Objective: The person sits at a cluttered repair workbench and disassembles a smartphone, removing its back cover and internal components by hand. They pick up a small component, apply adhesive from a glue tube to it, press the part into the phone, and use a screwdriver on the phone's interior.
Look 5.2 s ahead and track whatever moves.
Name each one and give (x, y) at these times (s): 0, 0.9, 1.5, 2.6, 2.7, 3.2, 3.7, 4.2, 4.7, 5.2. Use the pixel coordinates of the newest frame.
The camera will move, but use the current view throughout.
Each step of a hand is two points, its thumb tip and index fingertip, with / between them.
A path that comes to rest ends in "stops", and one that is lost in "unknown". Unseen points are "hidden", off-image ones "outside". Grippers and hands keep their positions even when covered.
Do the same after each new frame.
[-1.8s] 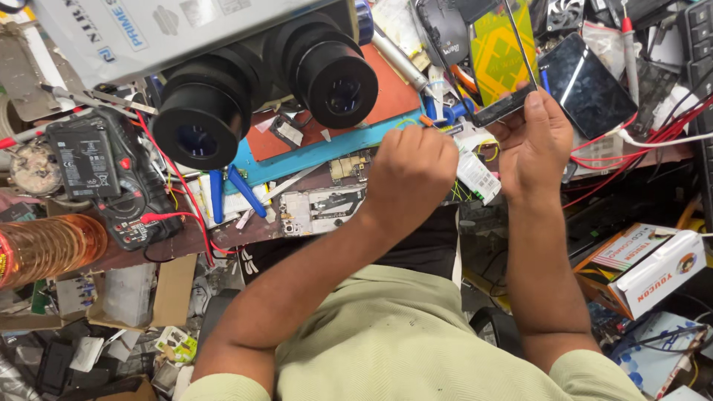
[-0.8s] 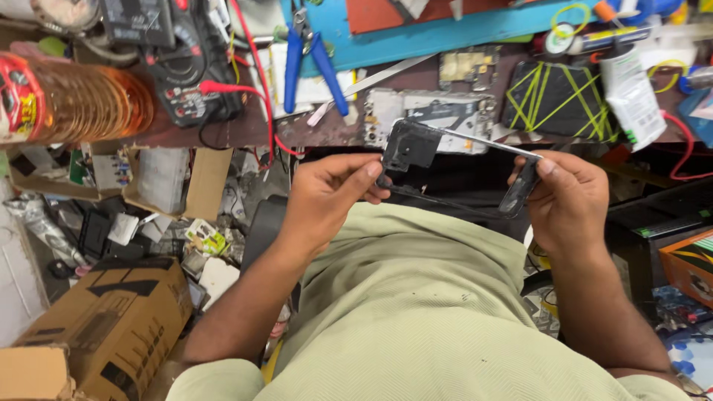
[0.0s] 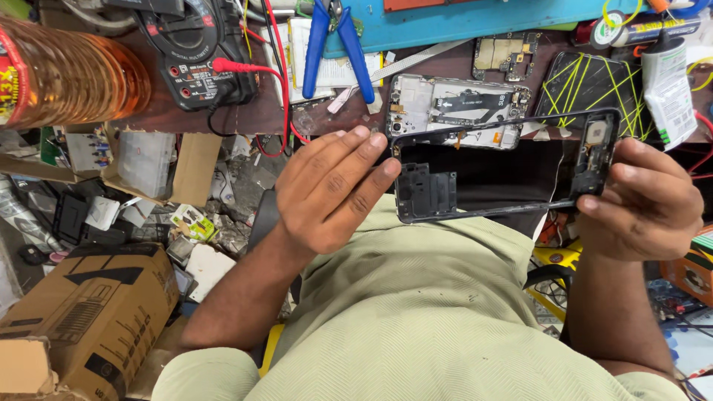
black hollow phone frame: (504, 167) (453, 126) (449, 112) (448, 119) (446, 122) (441, 135) (449, 140) (457, 149) (450, 165) (493, 195)
opened phone body with silver interior: (457, 111) (457, 111) (457, 111) (448, 118) (447, 120) (442, 133) (449, 141) (456, 149) (450, 166) (490, 195)
left hand: (390, 172)/(397, 158) (374, 135)/(377, 130) (379, 128)/(374, 111) (377, 136)/(376, 124) (376, 139)/(375, 126) (363, 141)/(379, 131) (354, 147)/(359, 153) (374, 166)/(367, 156) (379, 157)/(382, 148) (434, 222)/(437, 205)
right hand: (582, 182)/(582, 201) (495, 168)/(530, 97) (491, 156)/(514, 81) (489, 156)/(487, 81) (488, 158)/(484, 80) (489, 168)/(484, 93) (507, 200)/(540, 96) (529, 162)/(541, 106) (514, 181)/(522, 131) (533, 164)/(527, 147)

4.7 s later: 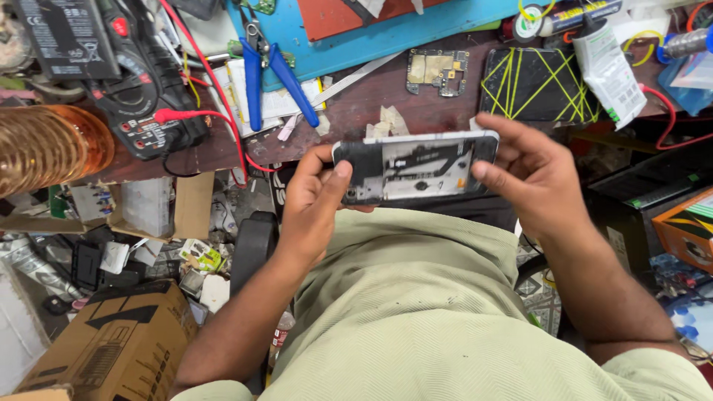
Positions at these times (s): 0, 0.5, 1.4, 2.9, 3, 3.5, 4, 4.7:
black hollow phone frame: (414, 168) (460, 191) (403, 216) (391, 190) (387, 189) (396, 157) (382, 158) (466, 250)
opened phone body with silver interior: (417, 168) (460, 192) (410, 217) (401, 190) (396, 188) (406, 157) (393, 157) (493, 252)
left hand: (344, 171)/(347, 162) (408, 226)/(410, 209) (390, 209)/(384, 196) (368, 202)/(364, 202) (368, 202)/(360, 205) (384, 214)/(383, 194) (380, 215)/(374, 203) (462, 248)/(461, 231)
right hand: (479, 174)/(480, 124) (493, 155)/(485, 140) (416, 214)/(413, 198) (429, 214)/(425, 193) (424, 215)/(422, 196) (434, 188)/(422, 172) (422, 210)/(413, 198) (479, 268)/(480, 245)

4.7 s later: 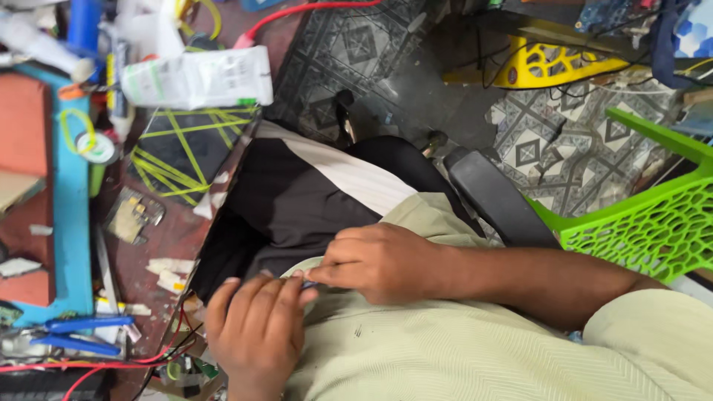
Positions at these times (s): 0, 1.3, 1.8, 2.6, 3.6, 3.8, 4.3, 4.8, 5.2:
black hollow phone frame: (309, 286) (335, 235) (336, 229) (300, 213) (289, 251) (283, 251) (286, 233) (284, 210) (240, 273)
opened phone body with silver interior: (309, 286) (335, 235) (336, 229) (303, 217) (293, 256) (289, 257) (290, 236) (288, 213) (240, 273)
left hand: (305, 288)/(290, 278) (324, 245)/(326, 237) (313, 242)/(319, 239) (296, 234)/(290, 234) (263, 262)/(271, 256) (269, 272)/(271, 268) (252, 255)/(256, 236) (298, 250)/(298, 247) (235, 301)/(208, 250)
right hand: (346, 277)/(311, 276) (358, 222)/(344, 211) (356, 201)/(345, 190) (343, 188)/(331, 175) (333, 171)/(340, 183) (319, 166)/(321, 178) (349, 185)/(334, 178) (337, 160)/(329, 163) (291, 216)/(279, 204)

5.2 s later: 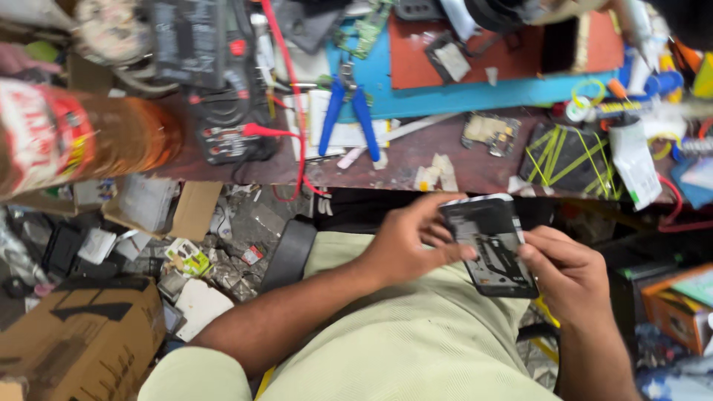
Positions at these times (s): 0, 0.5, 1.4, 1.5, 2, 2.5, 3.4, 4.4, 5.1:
black hollow phone frame: (490, 245) (473, 253) (467, 236) (466, 232) (441, 228) (452, 200) (443, 170) stops
opened phone body with silver interior: (490, 245) (473, 253) (467, 236) (466, 232) (443, 229) (451, 200) (443, 170) stops
left hand: (469, 254)/(462, 202) (435, 236)/(429, 226) (422, 203)/(418, 200) (413, 197)/(417, 191) (386, 191)/(391, 188) (425, 231)/(415, 163) (447, 211)/(430, 214) (410, 226)/(429, 222) (537, 208)/(554, 197)
right hand: (517, 249)/(513, 234) (485, 285)/(497, 262) (508, 255)/(507, 244) (516, 248)/(507, 239) (498, 230)/(481, 223) (480, 225)/(479, 198) (487, 204)/(495, 190) (453, 228)/(484, 208) outside

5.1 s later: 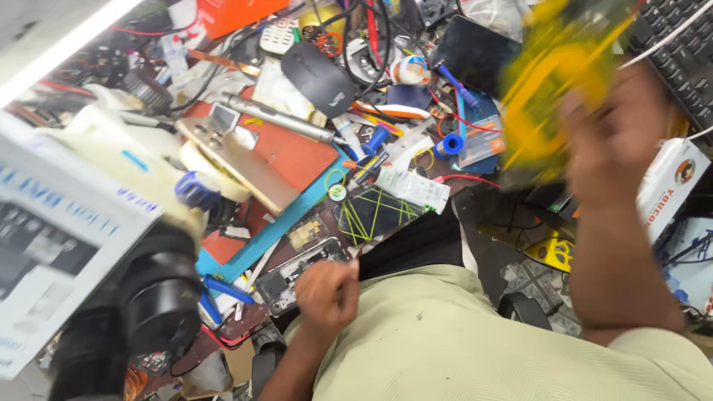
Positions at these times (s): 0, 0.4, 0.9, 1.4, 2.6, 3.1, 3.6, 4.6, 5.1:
yellow and black screen protector pack: (560, 89) (378, 219) (281, 130) stops
small black POWER box: hidden hidden hidden (493, 2) (367, 263) (353, 249) (435, 97) (451, 42) (451, 42)
flat black rectangular part: hidden hidden hidden hidden hidden outside (511, 49) (457, 72) hidden
left hand: (358, 269)/(355, 261) (370, 219)/(364, 212) (337, 184)/(325, 147) (361, 263)/(357, 249) (358, 262)/(363, 255) (350, 248)/(355, 243) (431, 116)/(417, 81) (390, 232)/(387, 211) (361, 260)/(343, 293)
right hand: (551, 111)/(562, 87) (426, 206)/(417, 175) unknown

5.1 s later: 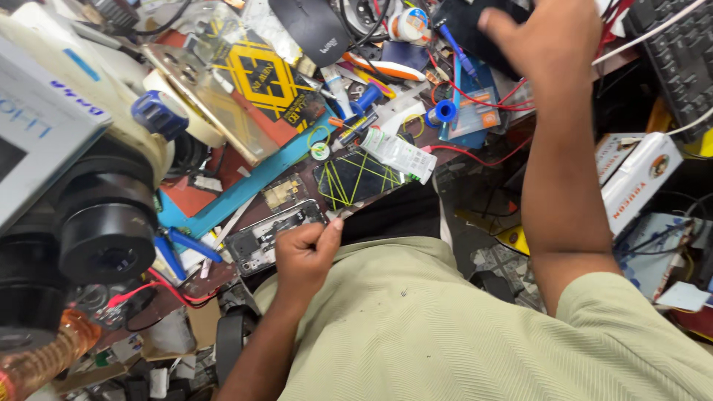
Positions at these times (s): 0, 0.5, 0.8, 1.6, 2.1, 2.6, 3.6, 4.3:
yellow and black screen protector pack: (262, 76) (262, 76) (262, 76) (262, 76) (262, 76) (262, 76) (342, 18) (342, 169)
black glossy tablet: (479, 31) (464, 60) (484, 61) (482, 47) (479, 34) stops
dark grey computer mouse: (310, 25) (310, 25) (310, 25) (310, 25) (310, 25) (328, 31) hidden (372, 25)
left hand: (337, 222)/(316, 254) (355, 218)/(331, 242) (350, 216)/(328, 240) (360, 217)/(337, 242) (329, 217)/(347, 211) (320, 235)/(336, 232) (298, 237)/(312, 234) (331, 218)/(337, 211)
right hand: (484, 29)/outside (465, 77)/(468, 79) (468, 87)/(467, 80) unknown

